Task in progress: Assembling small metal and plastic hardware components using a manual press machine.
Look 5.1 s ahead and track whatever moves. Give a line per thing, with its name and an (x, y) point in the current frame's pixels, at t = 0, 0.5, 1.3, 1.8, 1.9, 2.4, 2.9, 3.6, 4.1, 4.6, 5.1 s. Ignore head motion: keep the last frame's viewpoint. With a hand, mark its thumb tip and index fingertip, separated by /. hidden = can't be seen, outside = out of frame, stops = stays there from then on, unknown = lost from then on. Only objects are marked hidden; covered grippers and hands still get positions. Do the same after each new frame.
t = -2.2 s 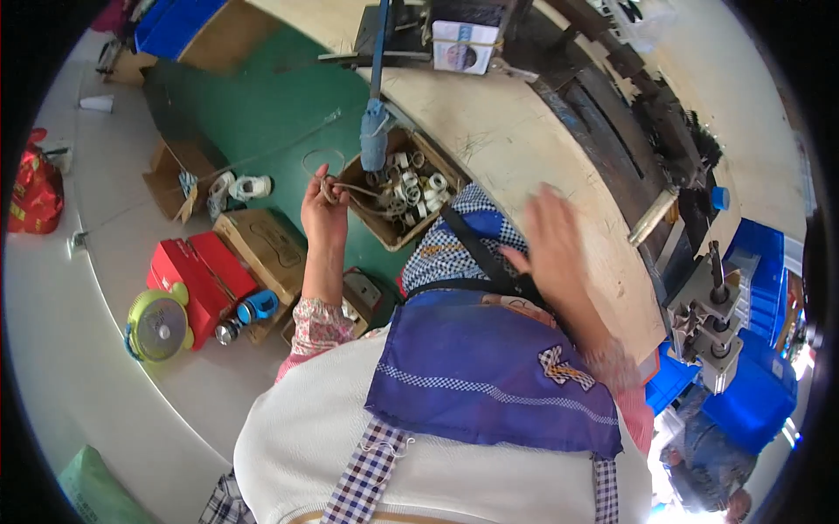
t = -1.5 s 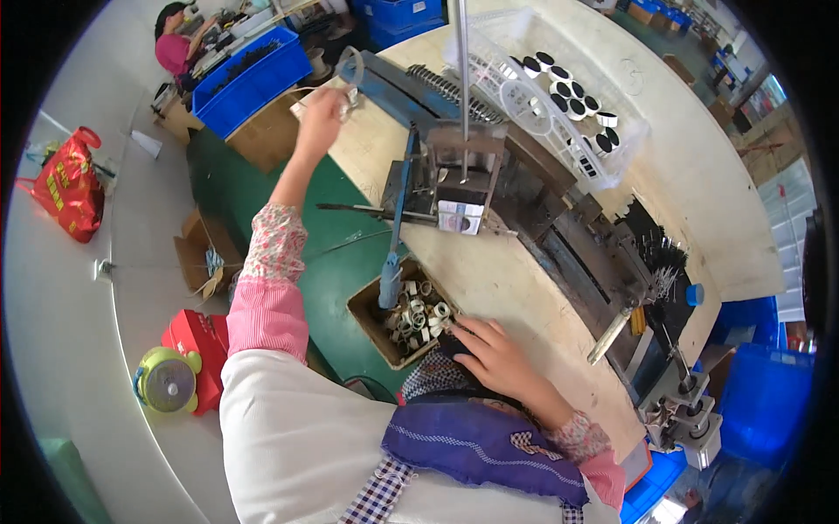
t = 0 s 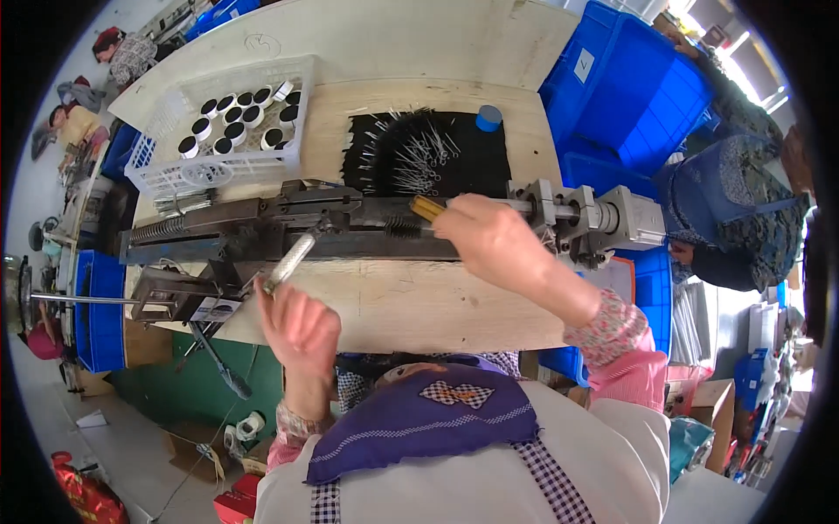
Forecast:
bunch of black wire-stem brushes: (406, 155) (406, 155) (402, 156) (385, 161) (384, 162) (389, 155) (446, 147) (427, 137) (426, 139) (416, 142) (416, 142)
left hand: (260, 279)/(278, 322) (412, 241)/(401, 229) (399, 142)/(374, 121) (380, 149)/(362, 136) (378, 151)/(359, 138) (382, 148)/(363, 135) (440, 133)/(417, 118) (427, 126)/(414, 113) (424, 124)/(398, 113) (381, 144)/(363, 136) (377, 186)/(378, 170)
right hand: (451, 226)/(445, 221) (434, 129)/(459, 133) (390, 115)/(398, 109) (398, 202)/(380, 121) (399, 203)/(376, 123) (407, 198)/(380, 119) (468, 178)/(437, 102) (660, 254)/(647, 250) (609, 227)/(609, 217) (562, 150)/(554, 137) (485, 119)/(465, 113)

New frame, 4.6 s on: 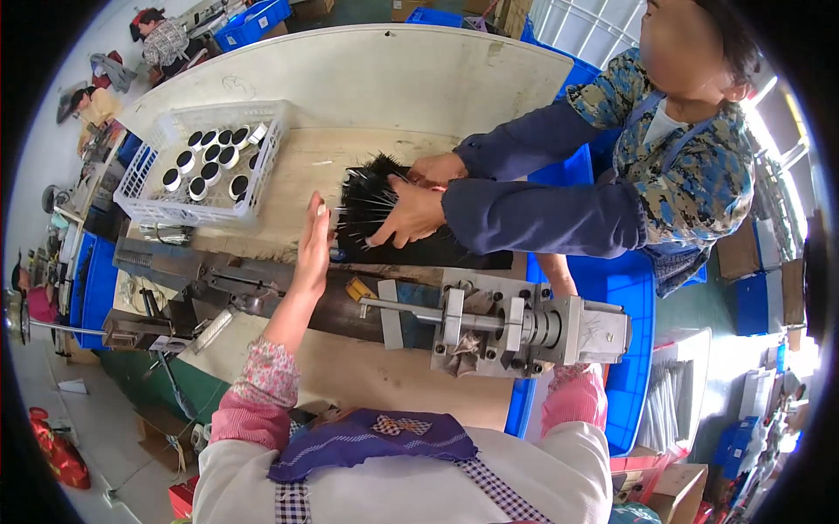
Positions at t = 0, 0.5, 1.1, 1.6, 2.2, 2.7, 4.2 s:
left hand: (325, 210)/(319, 193) (323, 249)/(326, 233) (362, 249)/(360, 241) (340, 253)/(338, 229) (341, 249)/(339, 223) (351, 261)/(350, 237) (293, 370)/(288, 356)
right hand: (541, 219)/(535, 203) (450, 182)/(431, 173) (478, 227)/(481, 189) (458, 229)/(463, 182) (586, 234)/(582, 215) (707, 444)/(724, 414) (260, 200)/(249, 184)

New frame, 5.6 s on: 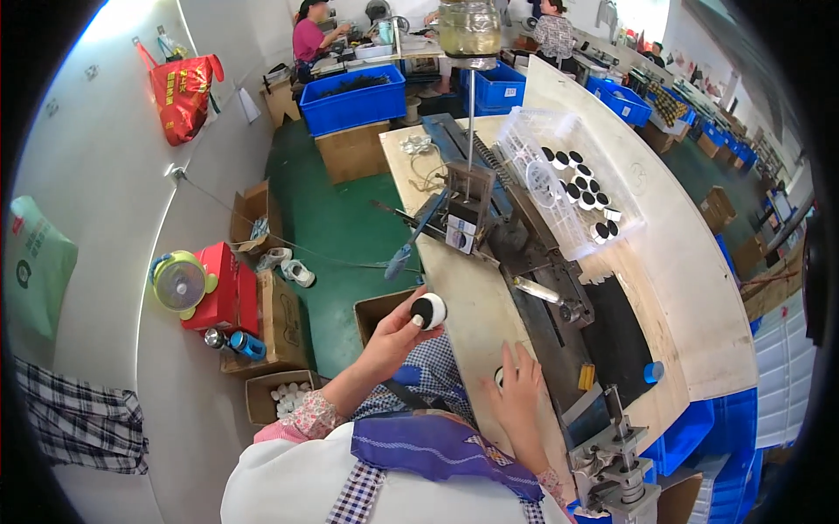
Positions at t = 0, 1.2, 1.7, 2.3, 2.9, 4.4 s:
paper-wrapped roll of black bristles: (427, 310) (424, 248) (424, 233) (442, 234) (441, 259) (463, 203)
left hand: (421, 314)/(429, 291) (414, 262)/(416, 233) (413, 244)/(414, 216) (432, 239)/(442, 233) (433, 263)/(434, 268) (456, 198)/(459, 207)
right hand: (488, 376)/(503, 346) (424, 260)/(426, 236) (425, 239)/(424, 218) (436, 246)/(449, 208) (432, 275)/(445, 234) (481, 61)/(468, 71)

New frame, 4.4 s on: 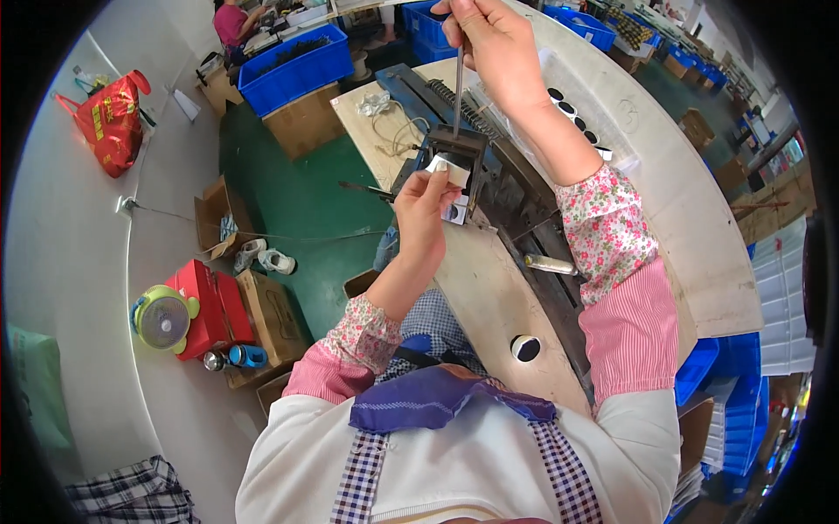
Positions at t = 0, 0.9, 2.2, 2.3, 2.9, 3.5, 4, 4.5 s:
white plastic basket of bristle rolls: (577, 118) (577, 118) (553, 121) (555, 122) (530, 84) (441, 28) (452, 3) (456, 3)
metal press rod with taped weight: (460, 76) (448, 45) stops
left hand: (439, 168)/(443, 177) (443, 168)/(445, 179) (479, 150)/(439, 105) (475, 151)/(440, 106) (379, 145)/(368, 113) (429, 31)/(423, 35) (347, 30)/(346, 29) (369, 25)/(372, 31)
right hand: (453, 1)/(436, 16) (553, 107)/(535, 101) (554, 185)/(569, 162) (552, 187)/(564, 170) (570, 129)/(578, 127) (472, 62)/(473, 57) (479, 60)/(482, 60) (485, 93)/(490, 92)

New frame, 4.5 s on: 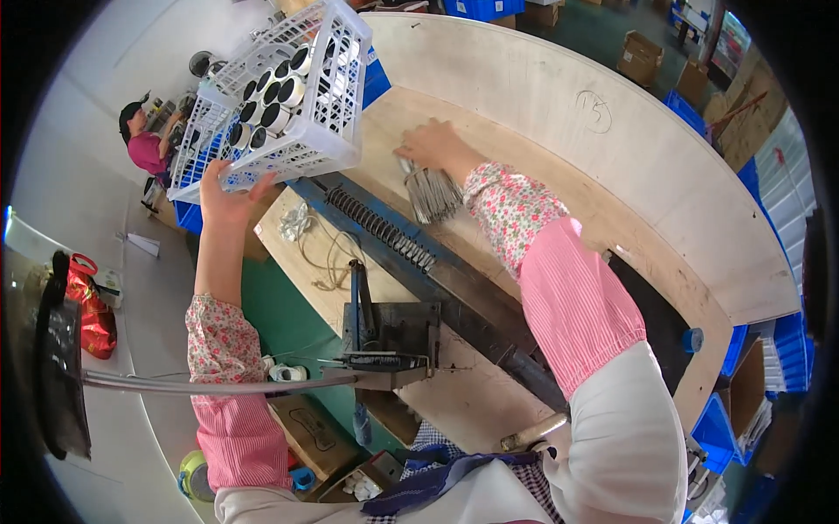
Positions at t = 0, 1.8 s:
white plastic basket of bristle rolls: (273, 105) (515, 223)
tied bundle of metal wires: (431, 191) (606, 281)
left hand: (226, 158)/(238, 156) (257, 449)/(265, 434)

